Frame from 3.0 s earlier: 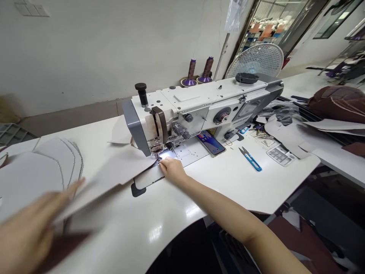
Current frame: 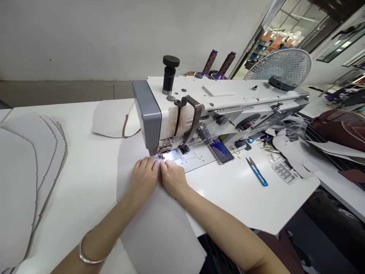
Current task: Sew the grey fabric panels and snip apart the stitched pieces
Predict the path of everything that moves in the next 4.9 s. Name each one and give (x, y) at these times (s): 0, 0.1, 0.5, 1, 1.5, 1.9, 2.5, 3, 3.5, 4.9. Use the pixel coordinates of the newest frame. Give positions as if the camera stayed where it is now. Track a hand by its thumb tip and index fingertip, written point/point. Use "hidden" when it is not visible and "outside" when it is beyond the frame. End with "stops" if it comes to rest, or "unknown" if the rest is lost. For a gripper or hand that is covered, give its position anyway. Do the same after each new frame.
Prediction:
grey fabric panel: (157, 221) (157, 219) (154, 206) (150, 194) (140, 166) (137, 162) (136, 160) (133, 153) (130, 141) (131, 133)
left hand: (154, 169)/(158, 164) (154, 169)/(158, 164) (152, 169)/(157, 162) (150, 167)/(156, 161) (154, 169)/(158, 161) (155, 169)/(162, 160) (158, 168)/(163, 162) (155, 167)/(162, 161) (156, 167)/(162, 162) (148, 163)/(155, 157)

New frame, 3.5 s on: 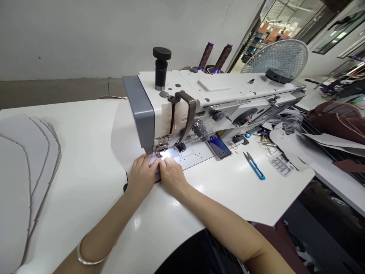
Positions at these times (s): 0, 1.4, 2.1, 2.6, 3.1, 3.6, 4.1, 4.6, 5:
grey fabric panel: (125, 141) (128, 132) (124, 132) (130, 126) (128, 137) (127, 123) stops
grey fabric panel: (14, 190) (14, 190) (14, 190) (14, 190) (14, 190) outside hidden (95, 210) (39, 252)
left hand: (154, 166)/(159, 160) (145, 162)/(152, 155) (138, 162)/(139, 152) (141, 146)/(140, 138) (146, 135)/(147, 136) outside (35, 240)/(58, 233) (149, 195)/(154, 179) (149, 174)/(154, 165)
right hand: (163, 168)/(161, 169) (159, 165)/(157, 164) (154, 171)/(150, 168) (157, 170)/(157, 172) (158, 172)/(159, 177) (154, 175)/(153, 178) (136, 195)/(138, 200) (159, 179)/(161, 183) (166, 174)/(162, 174)

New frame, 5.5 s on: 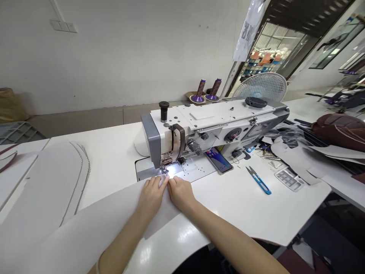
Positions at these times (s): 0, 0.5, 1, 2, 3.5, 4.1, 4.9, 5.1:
grey fabric panel: (103, 225) (102, 223) (94, 217) (100, 209) (110, 168) (112, 163) (111, 160) (112, 159)
left hand: (160, 185)/(168, 177) (162, 185)/(167, 179) (163, 178)/(166, 172) (161, 181)/(164, 174) (158, 177)/(161, 174) (160, 180)/(163, 175) (152, 173)/(158, 171) (154, 175)/(159, 171)
right hand: (169, 182)/(171, 187) (171, 185)/(170, 187) (169, 182)/(165, 176) stops

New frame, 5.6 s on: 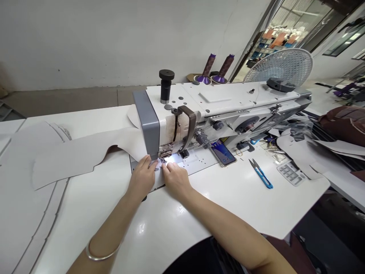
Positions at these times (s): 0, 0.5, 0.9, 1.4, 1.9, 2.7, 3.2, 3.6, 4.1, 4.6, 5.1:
grey fabric panel: (100, 148) (102, 157) (103, 157) (103, 156) (102, 156) (101, 155) (88, 167) (156, 233) (157, 238) (157, 234) (162, 230)
left hand: (152, 167)/(157, 161) (154, 170)/(156, 172) (155, 167)/(158, 164) (154, 170)/(161, 168) (154, 169)/(161, 165) (149, 166)/(155, 160) unknown
right hand: (166, 170)/(164, 170) (166, 170)/(164, 169) (165, 165)/(163, 167) (167, 170)/(165, 173) (166, 169)/(164, 169) (166, 169)/(166, 172) (166, 168)/(166, 172) (170, 172)/(167, 174) stops

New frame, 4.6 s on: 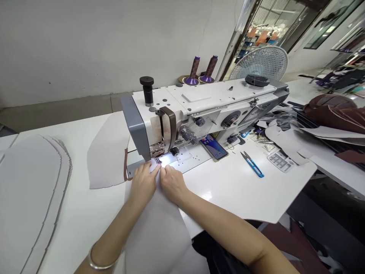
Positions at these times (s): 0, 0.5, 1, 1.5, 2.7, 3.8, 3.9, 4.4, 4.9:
grey fabric panel: (157, 232) (161, 228) (160, 227) (161, 224) (153, 203) (141, 174) (142, 174) (142, 173) (139, 170)

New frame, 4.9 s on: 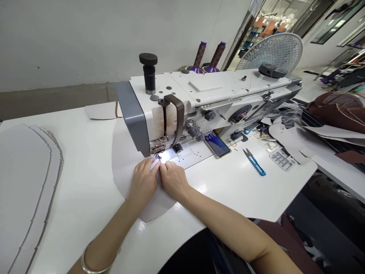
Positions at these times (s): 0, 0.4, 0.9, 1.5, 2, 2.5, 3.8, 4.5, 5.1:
grey fabric panel: (137, 166) (135, 163) (129, 155) (126, 150) (124, 144) (125, 143) (120, 137) (123, 131) (125, 126)
left hand: (154, 171)/(160, 163) (153, 168)/(159, 161) (153, 168)/(159, 161) (153, 168)/(158, 161) (154, 170)/(158, 169) (150, 169)/(155, 162) (139, 164)/(142, 156) unknown

